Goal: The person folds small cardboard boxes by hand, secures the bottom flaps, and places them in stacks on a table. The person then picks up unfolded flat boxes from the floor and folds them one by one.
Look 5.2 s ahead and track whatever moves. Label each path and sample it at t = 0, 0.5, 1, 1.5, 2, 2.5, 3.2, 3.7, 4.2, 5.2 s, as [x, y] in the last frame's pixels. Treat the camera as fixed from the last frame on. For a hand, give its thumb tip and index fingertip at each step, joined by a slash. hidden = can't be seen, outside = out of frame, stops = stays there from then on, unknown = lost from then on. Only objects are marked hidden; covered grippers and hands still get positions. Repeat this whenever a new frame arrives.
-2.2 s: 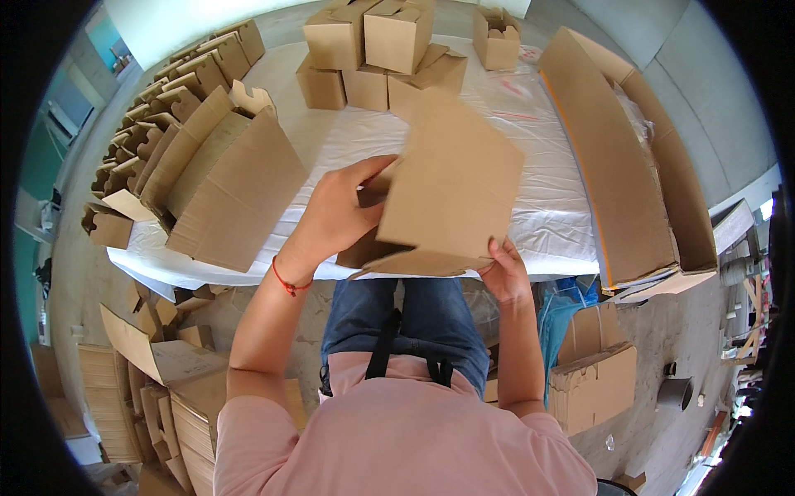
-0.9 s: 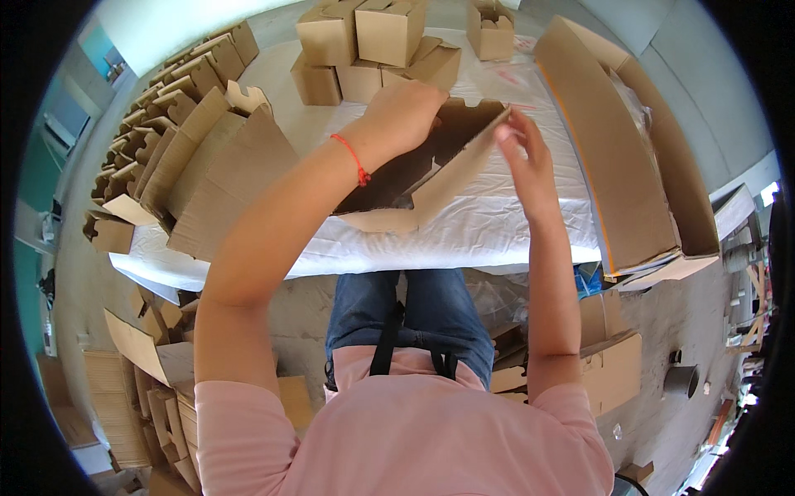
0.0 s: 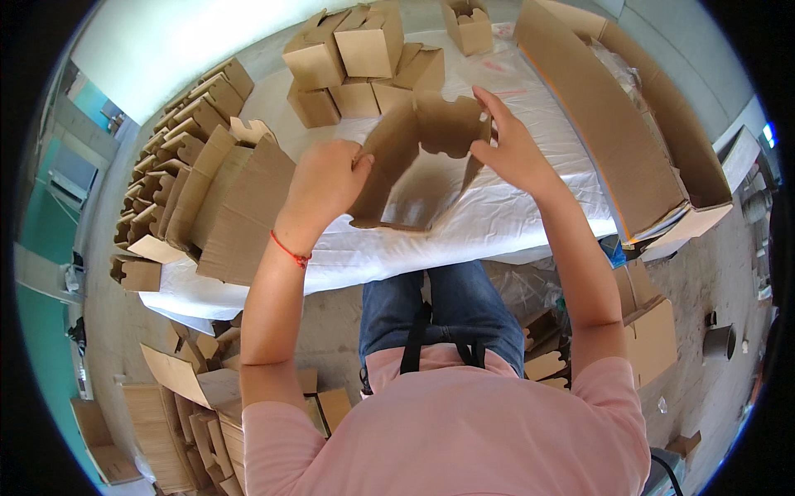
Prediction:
small brown cardboard box: [420, 161] [432, 162] [424, 171] [420, 172] [409, 171] [431, 166] [428, 161] [430, 160] [440, 162] [404, 175]
left hand: [368, 163]/[361, 151] [412, 161]/[416, 131] [409, 169]/[415, 136] [416, 138]/[426, 121] [386, 210]/[330, 176] [384, 170]/[355, 129] [371, 173]/[367, 132] [400, 162]/[373, 136] [384, 157]/[370, 125] [319, 223]/[343, 196]
right hand: [474, 143]/[476, 95] [474, 132]/[463, 98] [456, 127]/[450, 114] [431, 104]/[430, 94] [425, 109]/[430, 107] [416, 158]/[413, 124] [394, 125]/[396, 120] [398, 144]/[390, 134] [483, 123]/[476, 115] [490, 160]/[469, 154]

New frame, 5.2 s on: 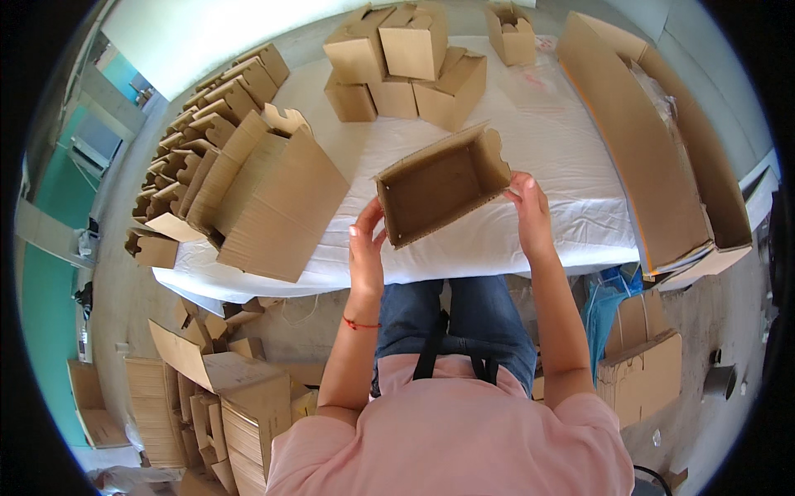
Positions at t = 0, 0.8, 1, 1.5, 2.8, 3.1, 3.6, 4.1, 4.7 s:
small brown cardboard box: [442, 184] [429, 164] [427, 166] [431, 154] [521, 92] stops
left hand: [349, 221]/[374, 196] [355, 177]/[371, 161] [352, 172]/[366, 157] [394, 208]/[369, 161] [492, 147]/[452, 124] [449, 193]/[452, 177] [456, 192]/[463, 181] stops
right hand: [527, 177]/[506, 167] [496, 130]/[470, 131] [495, 138]/[472, 136] [520, 159]/[500, 155] [523, 194]/[545, 178] [620, 330]/[639, 325] [619, 391]/[641, 411] [623, 398]/[637, 420] [614, 369]/[637, 364]

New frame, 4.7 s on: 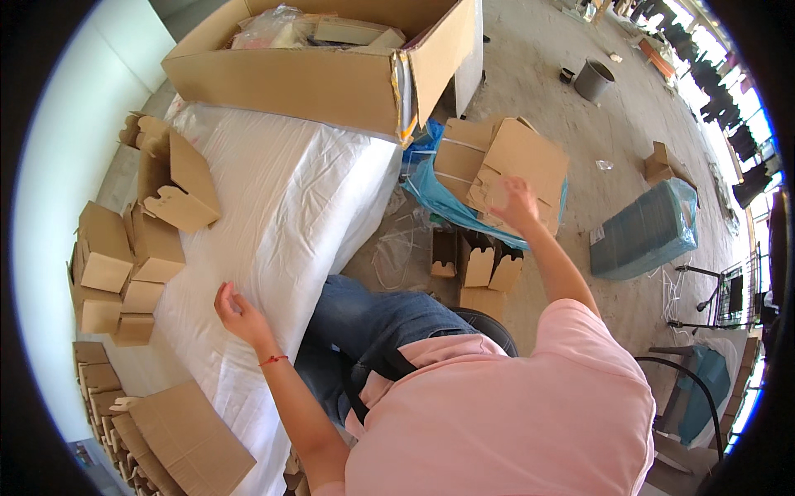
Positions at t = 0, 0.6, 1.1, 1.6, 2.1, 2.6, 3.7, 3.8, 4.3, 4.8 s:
small brown cardboard box: [520, 176] [523, 179] [551, 162] [362, 162] [278, 271] [533, 142] [217, 309] [214, 305] [220, 299] [228, 292]
left hand: [233, 294]/[231, 283] [234, 296]/[231, 284] [236, 294]/[233, 282] [236, 295]/[226, 286] [240, 331]/[227, 312] [255, 315]/[241, 306] [215, 299]/[183, 281] [219, 294]/[188, 277] [224, 301]/[187, 282] [207, 274]/[186, 251]
right hand: [496, 207]/[508, 179] [469, 199]/[500, 173] [533, 175]/[538, 163] [529, 119]/[490, 111] [379, 274]/[352, 261] [536, 167]/[539, 158] [201, 305]/[192, 263] [190, 295]/[187, 264] [200, 280]/[192, 261] [205, 261]/[181, 253]

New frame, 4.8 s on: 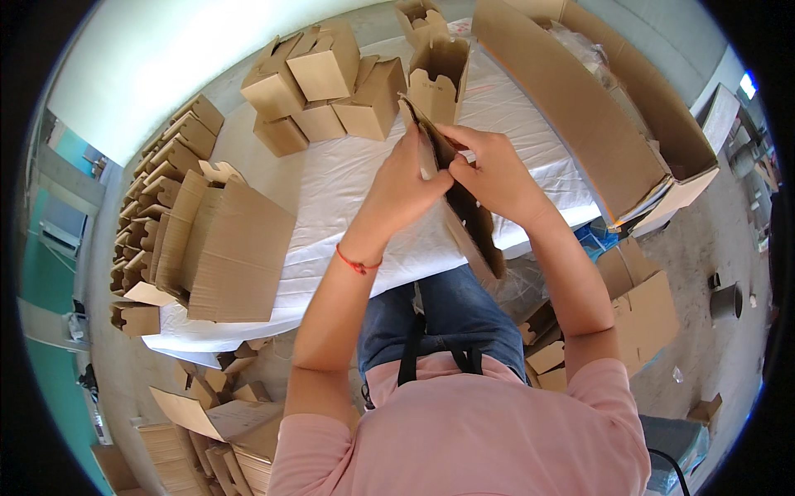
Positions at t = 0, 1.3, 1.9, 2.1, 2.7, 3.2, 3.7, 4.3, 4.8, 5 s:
small brown cardboard box: [456, 196] [402, 185] [397, 191] [395, 192] [411, 191] [399, 185] [399, 180] [425, 192] [421, 189] [426, 199]
left hand: [444, 167]/[435, 135] [336, 185]/[358, 167] [347, 158]/[346, 126] [304, 197]/[316, 179] [388, 197]/[372, 147] [394, 185]/[371, 147] [383, 160]/[390, 140] [400, 175]/[408, 153] [436, 135]/[419, 138] [464, 185]/[448, 141]
right hand: [457, 158]/[439, 133] [454, 147]/[428, 119] [415, 201]/[397, 180] [414, 197]/[394, 176] [418, 189]/[397, 167] [448, 186]/[439, 136] [412, 191]/[421, 135] [478, 157]/[475, 137] [463, 173]/[463, 149] [457, 191]/[469, 151]

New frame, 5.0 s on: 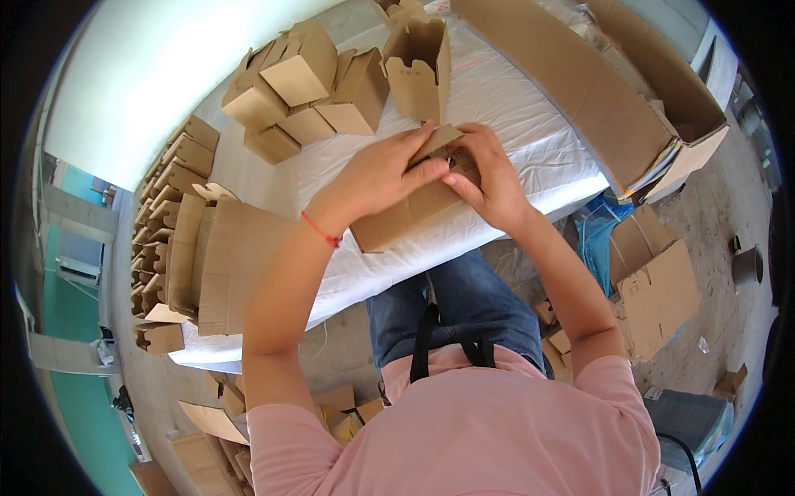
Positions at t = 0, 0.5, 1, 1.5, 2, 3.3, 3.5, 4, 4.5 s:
small brown cardboard box: [410, 192] [401, 180] [398, 180] [392, 177] [390, 177] [400, 184] [404, 185] [406, 180] [357, 156]
left hand: [446, 173]/[428, 127] [397, 201]/[394, 179] [374, 165]/[350, 164] [351, 144]/[329, 145] [344, 139]/[333, 129] [330, 149]/[339, 130] [348, 153]/[357, 134] [312, 167]/[340, 163] [262, 199]/[294, 170]
right hand: [441, 179]/[448, 135] [432, 178]/[449, 136] [393, 136]/[409, 136] [386, 131]/[403, 135] [399, 139]/[413, 144] [461, 154]/[462, 115] [442, 180]/[461, 134] [501, 169]/[492, 161] [415, 171]/[416, 118]

